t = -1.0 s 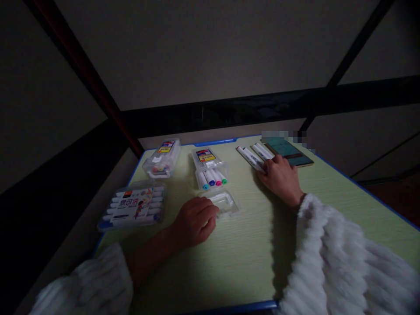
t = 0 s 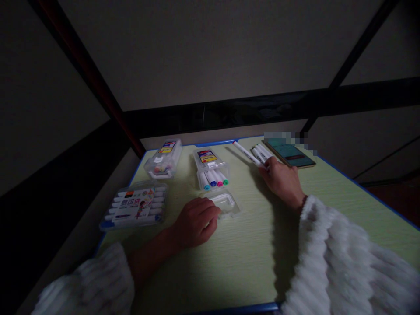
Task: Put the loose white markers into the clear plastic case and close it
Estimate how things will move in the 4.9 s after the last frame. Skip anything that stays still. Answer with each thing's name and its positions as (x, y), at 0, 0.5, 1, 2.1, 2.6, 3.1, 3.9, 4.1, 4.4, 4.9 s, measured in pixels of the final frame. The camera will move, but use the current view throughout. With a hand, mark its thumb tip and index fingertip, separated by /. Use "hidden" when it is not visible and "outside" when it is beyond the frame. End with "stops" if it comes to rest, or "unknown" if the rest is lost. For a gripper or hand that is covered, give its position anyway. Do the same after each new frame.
white marker with red ends: (249, 156) (245, 148) (236, 150) (222, 176) (221, 185) (223, 186) (231, 186) (230, 186) (226, 190) (226, 186)
left hand: (214, 213)/(220, 219) (215, 213)/(220, 219) (214, 212)/(221, 217) (206, 198)/(199, 186) (197, 192)/(197, 187) (197, 193)/(200, 192) (201, 195)/(206, 194) (200, 192)/(203, 192) (196, 184)/(199, 191) (194, 184)/(199, 194)
right hand: (262, 169)/(266, 167) (258, 164)/(260, 163) (253, 167)/(253, 166) (247, 180)/(247, 180) (244, 184)/(244, 183) (238, 185)/(240, 185) (240, 176)/(245, 182) (239, 178)/(243, 182) (236, 186)/(239, 186) (239, 177)/(232, 180)

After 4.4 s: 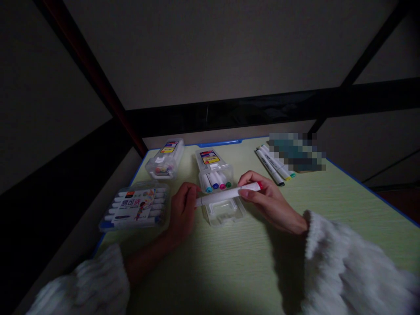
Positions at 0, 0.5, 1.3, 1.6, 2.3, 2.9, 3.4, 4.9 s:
white marker with red ends: (227, 194) (227, 190) (230, 189) (235, 188) (254, 174) (249, 170) (245, 171) (224, 181)
left hand: (196, 187)/(200, 194) (194, 187)/(200, 197) (199, 190)/(202, 201) (199, 191)/(203, 201) (203, 193)/(207, 203) (213, 204)/(214, 213) (218, 213)/(219, 221) (219, 215)/(220, 223)
right hand: (238, 191)/(241, 190) (241, 182)/(234, 184) (262, 171)/(232, 182) (270, 165)/(243, 180) (300, 152)/(271, 164) (287, 156)/(264, 165) (281, 162)/(259, 167) (233, 198)/(225, 190)

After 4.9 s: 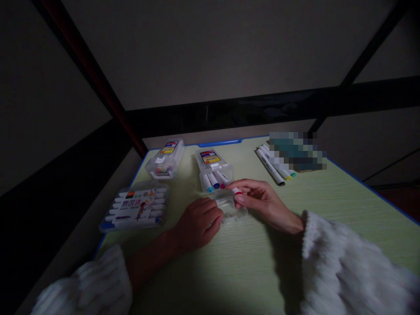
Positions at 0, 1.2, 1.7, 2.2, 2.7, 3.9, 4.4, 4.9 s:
right hand: (234, 197)/(226, 190) (229, 201)/(222, 199) (228, 204)/(222, 202) (228, 205)/(221, 201) (227, 208)/(221, 204) (227, 210)/(221, 207) (230, 209)/(217, 196) (230, 200)/(217, 195)

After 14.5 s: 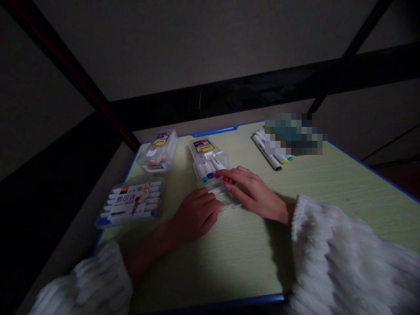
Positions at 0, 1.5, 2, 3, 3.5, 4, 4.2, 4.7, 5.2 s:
white marker with black ends: (266, 153) (266, 153) (266, 153) (266, 153) (266, 153) (266, 153) (266, 153) (259, 147) (256, 142)
right hand: (226, 186)/(213, 177) (230, 185)/(217, 173) (231, 184)/(217, 171) (235, 177)/(226, 164) (250, 163)/(243, 160) (274, 151)/(273, 150) (271, 155)/(275, 157) (267, 160)/(274, 162) (263, 157)/(268, 160)

